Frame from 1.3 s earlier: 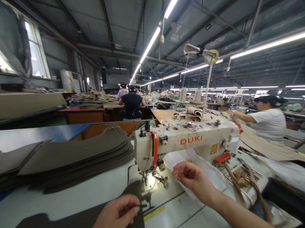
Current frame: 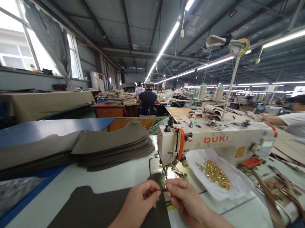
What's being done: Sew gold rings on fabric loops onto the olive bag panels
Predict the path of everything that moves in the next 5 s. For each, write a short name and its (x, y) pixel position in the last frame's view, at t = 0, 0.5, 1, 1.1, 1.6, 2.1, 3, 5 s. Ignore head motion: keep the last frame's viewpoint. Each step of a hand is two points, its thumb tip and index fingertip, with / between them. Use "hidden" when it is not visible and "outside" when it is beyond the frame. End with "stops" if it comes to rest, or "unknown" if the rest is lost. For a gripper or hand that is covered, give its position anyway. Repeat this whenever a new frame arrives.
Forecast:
olive fabric bag panel: (111, 208) (111, 208) (111, 208) (111, 208) (111, 208) (111, 208) (111, 208) (113, 227)
small olive fabric loop: (163, 189) (162, 191) (160, 192) (159, 190) (158, 195) (160, 191) (161, 191) (165, 189)
left hand: (161, 193)/(160, 196) (162, 193)/(159, 196) (163, 190)/(158, 193) (159, 184)/(157, 189) (162, 195)/(158, 194) (158, 196)/(154, 196) (159, 196)/(157, 196) (159, 195)/(163, 200)

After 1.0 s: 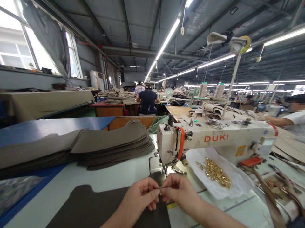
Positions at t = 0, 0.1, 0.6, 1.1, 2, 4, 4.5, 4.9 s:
olive fabric bag panel: (110, 206) (110, 206) (110, 206) (110, 206) (110, 206) (112, 227) stops
small gold ring: (161, 189) (161, 188) (160, 191) (159, 191) (160, 192) (164, 189) (165, 193) (165, 193)
small olive fabric loop: (160, 191) (159, 189) (158, 194) (160, 190) (160, 190) (164, 188) (165, 193) (166, 195)
left hand: (162, 189)/(158, 192) (159, 183)/(157, 188) (162, 194)/(158, 193) (158, 195)/(154, 195) (159, 195)/(156, 195) (158, 194)/(163, 199) stops
right hand: (158, 192)/(163, 191) (159, 188)/(164, 189) (159, 192)/(163, 193) (164, 195)/(164, 197) (162, 193)/(162, 192) unknown

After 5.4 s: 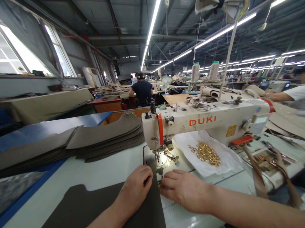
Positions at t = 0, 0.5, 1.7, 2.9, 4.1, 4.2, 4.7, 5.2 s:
olive fabric bag panel: (104, 204) (107, 198) (109, 196) (105, 201) (121, 175) (121, 175) (119, 181) (118, 181)
small olive fabric loop: (155, 179) (154, 177) (154, 176) (153, 175) (158, 159) (158, 159) (158, 160) (157, 162)
left hand: (149, 176)/(153, 182) (148, 176)/(152, 182) (150, 174)/(155, 178) (150, 176)/(154, 180) (155, 158)/(158, 162) (155, 158)/(158, 162) (154, 161)/(159, 161) (153, 168)/(159, 162)
right hand: (166, 196)/(163, 194) (157, 196)/(158, 197) (158, 196)/(157, 195) (157, 187)/(156, 187) (161, 171)/(161, 169) (161, 170)/(161, 169) (160, 174)/(159, 173) (160, 175)/(160, 175)

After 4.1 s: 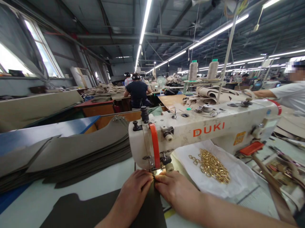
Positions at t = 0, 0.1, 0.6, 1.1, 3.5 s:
olive fabric bag panel: (102, 210) (102, 210) (97, 221) (97, 221) (46, 107)
left hand: (150, 178)/(155, 183) (150, 177)/(155, 182) (149, 182)/(155, 182) (148, 193)/(155, 182) outside/(27, 122)
right hand: (159, 194)/(158, 191) (158, 193)/(158, 191) (157, 201)/(156, 199) (157, 202)/(157, 201) (155, 223)/(143, 221)

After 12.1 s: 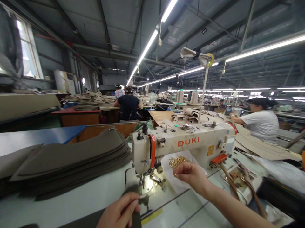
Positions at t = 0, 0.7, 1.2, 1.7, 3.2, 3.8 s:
olive fabric bag panel: (91, 222) outside stops
small gold ring: (174, 174) (144, 196) (142, 198) (140, 202) (135, 207) (134, 204)
small olive fabric loop: hidden (141, 199) (141, 201) (139, 205) (138, 206) (135, 204)
left hand: (139, 200)/(143, 204) (138, 199)/(140, 205) (140, 200)/(140, 207) (141, 204)/(137, 207) (133, 210)/(131, 209) (133, 208)/(133, 206)
right hand: (175, 177)/(176, 176) (144, 196)/(144, 194) (144, 199)/(142, 197) (139, 204)/(141, 203) (144, 209)/(142, 210) (141, 208)/(138, 206)

